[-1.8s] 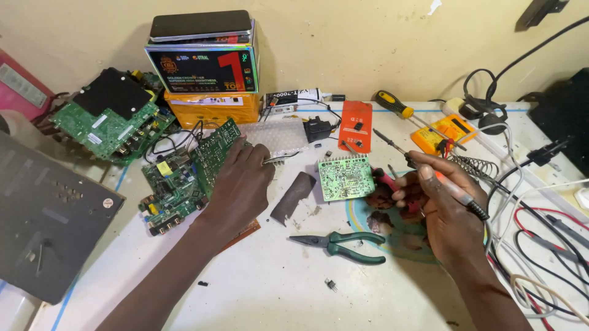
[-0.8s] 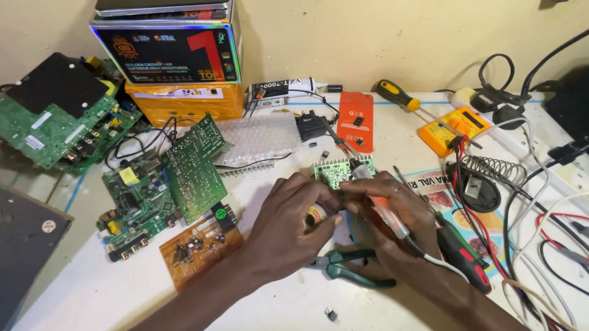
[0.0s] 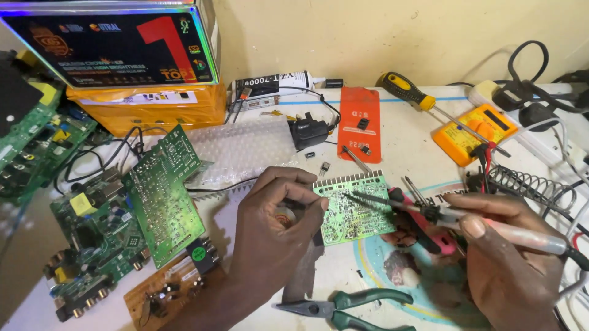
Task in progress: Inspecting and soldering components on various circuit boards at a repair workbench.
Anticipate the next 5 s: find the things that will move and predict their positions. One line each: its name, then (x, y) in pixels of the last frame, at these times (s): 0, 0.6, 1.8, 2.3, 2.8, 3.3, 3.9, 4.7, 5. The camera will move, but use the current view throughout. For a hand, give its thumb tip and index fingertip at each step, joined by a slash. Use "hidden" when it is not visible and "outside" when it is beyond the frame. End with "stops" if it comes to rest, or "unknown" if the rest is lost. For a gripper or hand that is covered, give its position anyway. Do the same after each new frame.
soldering iron with translucent handle: (460, 221) (451, 201) (441, 234) (436, 235) (435, 237) (443, 231) (433, 232) stops
solder wire spool with yellow label: (283, 218) (289, 220) (293, 234) stops
left hand: (322, 201)/(322, 206) (320, 207)/(318, 208) (319, 213)/(318, 224) (321, 213)/(317, 224) (320, 215)/(319, 227) (325, 215)/(325, 227) stops
right hand: (472, 222)/(462, 201) (468, 219)/(449, 186) (451, 237)/(453, 222) (448, 239)/(446, 221) (441, 241)/(439, 223) (456, 233)/(450, 218) (448, 229)/(445, 218) (456, 233)/(452, 217) (452, 235)/(449, 222)

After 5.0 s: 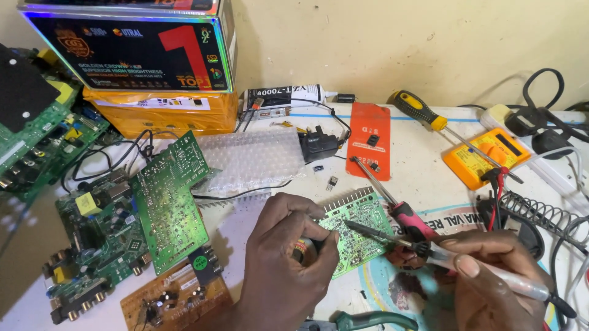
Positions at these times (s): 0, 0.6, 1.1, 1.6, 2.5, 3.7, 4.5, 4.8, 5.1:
soldering iron with translucent handle: (448, 258) (447, 261) (455, 255) (524, 232) (450, 259) (448, 259) (447, 262) (446, 263) (443, 266)
left hand: (337, 234)/(331, 247) (336, 232)/(329, 248) (336, 234)/(329, 248) (335, 236)/(329, 249) (330, 230)/(324, 240) (331, 227)/(321, 243) stops
right hand: (464, 262)/(460, 248) (461, 267)/(455, 248) (476, 260)/(468, 243) (567, 255)/(545, 220) (464, 259)/(460, 251) (462, 265)/(461, 254) (456, 265)/(453, 257) (454, 266)/(446, 259) (448, 265)/(444, 260)

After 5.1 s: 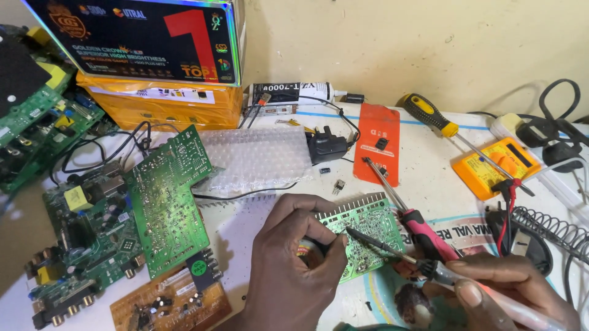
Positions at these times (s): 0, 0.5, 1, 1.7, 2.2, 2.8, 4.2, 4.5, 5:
soldering iron with translucent handle: (454, 280) (432, 290) (506, 264) (441, 317) (436, 316) (432, 314) (429, 311) (434, 310) (517, 262)
small green circuit board with heatsink: (364, 235) (365, 235) (363, 237) (358, 233) (361, 229) (360, 229) (360, 229) (359, 228) (356, 224)
solder wire spool with yellow label: (307, 254) (307, 253) (306, 254) (296, 259) stops
left hand: (337, 235)/(334, 250) (339, 235)/(336, 252) (339, 242)/(332, 254) (339, 245)/(327, 221) (340, 243)/(329, 217) (341, 243)/(330, 217) (341, 242)/(330, 216) (340, 241)/(330, 216) (335, 245)/(316, 215)
right hand: (460, 280)/(455, 274) (448, 301)/(447, 281) (517, 277)/(521, 257) outside/(460, 320) (426, 328)/(443, 314) (426, 327)/(438, 310) outside/(435, 312) outside/(454, 314) (500, 259)/(511, 242)

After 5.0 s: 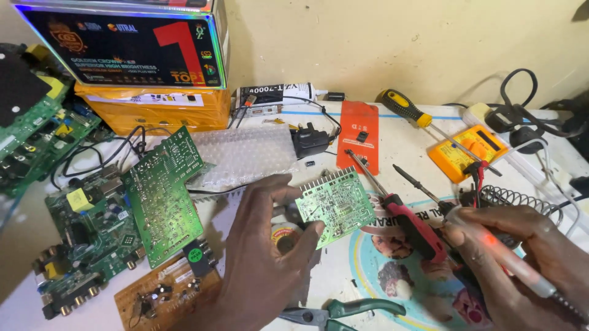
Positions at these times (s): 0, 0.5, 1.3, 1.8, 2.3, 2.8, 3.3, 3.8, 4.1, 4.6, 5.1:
soldering iron with translucent handle: (471, 227) (431, 238) (427, 249) (421, 250) (418, 249) (418, 250) (411, 257) (408, 264) (409, 265) (405, 276) (419, 266)
left hand: (316, 225)/(298, 199) (296, 231)/(296, 233) (307, 219)/(298, 229) (302, 221)/(298, 230) (302, 218)/(297, 229) (304, 219)/(299, 228) (301, 220)/(296, 229) (302, 219)/(297, 227) (304, 222)/(297, 230) (300, 223)/(296, 232) (307, 220)/(303, 230)
right hand: (457, 226)/(466, 210) (429, 246)/(439, 228) (439, 245)/(429, 241) (432, 246)/(425, 245) (427, 245)/(421, 244) (425, 246)/(425, 249) (419, 256)/(416, 248) (412, 268)/(416, 263) (412, 271)/(412, 257) (413, 289)/(408, 265) (430, 266)/(429, 254)

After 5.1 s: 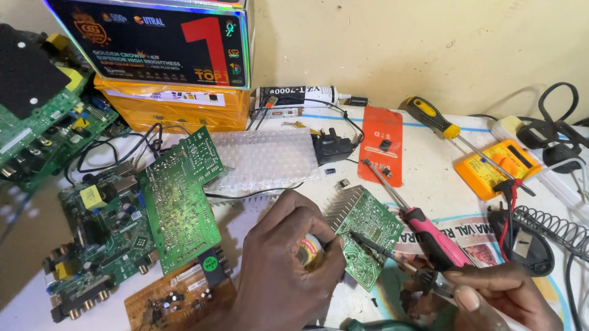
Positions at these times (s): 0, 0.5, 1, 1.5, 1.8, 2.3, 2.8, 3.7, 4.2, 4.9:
soldering iron with translucent handle: (446, 290) (453, 287) (451, 286) (452, 288) (514, 273) (531, 273) (546, 278) outside outside outside
small green circuit board with heatsink: (364, 235) (363, 239) (364, 240) (363, 239) (364, 242) (363, 241) (429, 271) (376, 264) (382, 266) (381, 266)
solder wire spool with yellow label: (309, 251) (310, 252) (310, 253) (297, 241) (292, 241) (284, 241) (274, 242) stops
left hand: (334, 237)/(330, 248) (331, 241)/(328, 250) (333, 242)/(329, 253) (324, 225)/(315, 240) (340, 225)/(323, 215) (351, 285)/(340, 207) outside/(367, 221) (387, 326)/(336, 213) outside/(358, 227) outside/(356, 226)
right hand: (459, 290)/(458, 277) (465, 283)/(460, 284) (460, 286)/(460, 269) (457, 289)/(454, 278) (524, 279)/(518, 272) (510, 258)/(494, 244) (485, 286)/(514, 247) outside outside/(501, 326) outside/(497, 325)

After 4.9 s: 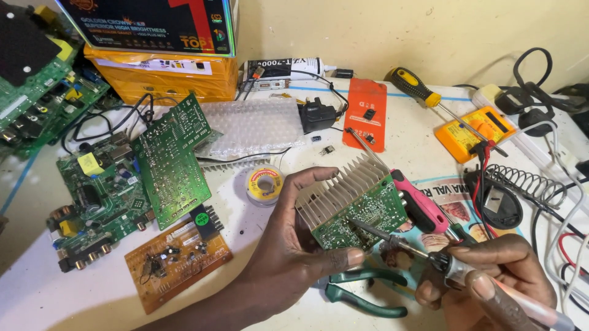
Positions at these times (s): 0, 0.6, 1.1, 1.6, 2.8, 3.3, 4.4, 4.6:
soldering iron with translucent handle: (465, 273) (480, 260) (471, 250) (439, 277) (442, 276) (440, 276) (457, 265) (456, 264)
left hand: (360, 257)/(335, 176) (343, 234)/(327, 186) (336, 224)/(319, 161) (339, 228)/(339, 170) (338, 228)/(338, 172) stops
right hand: (478, 284)/(460, 259) (486, 267)/(478, 246) (466, 251)/(466, 232) (436, 290)/(454, 260) (440, 284)/(451, 253) (434, 283)/(443, 253) (449, 267)/(458, 245) (450, 267)/(456, 244)

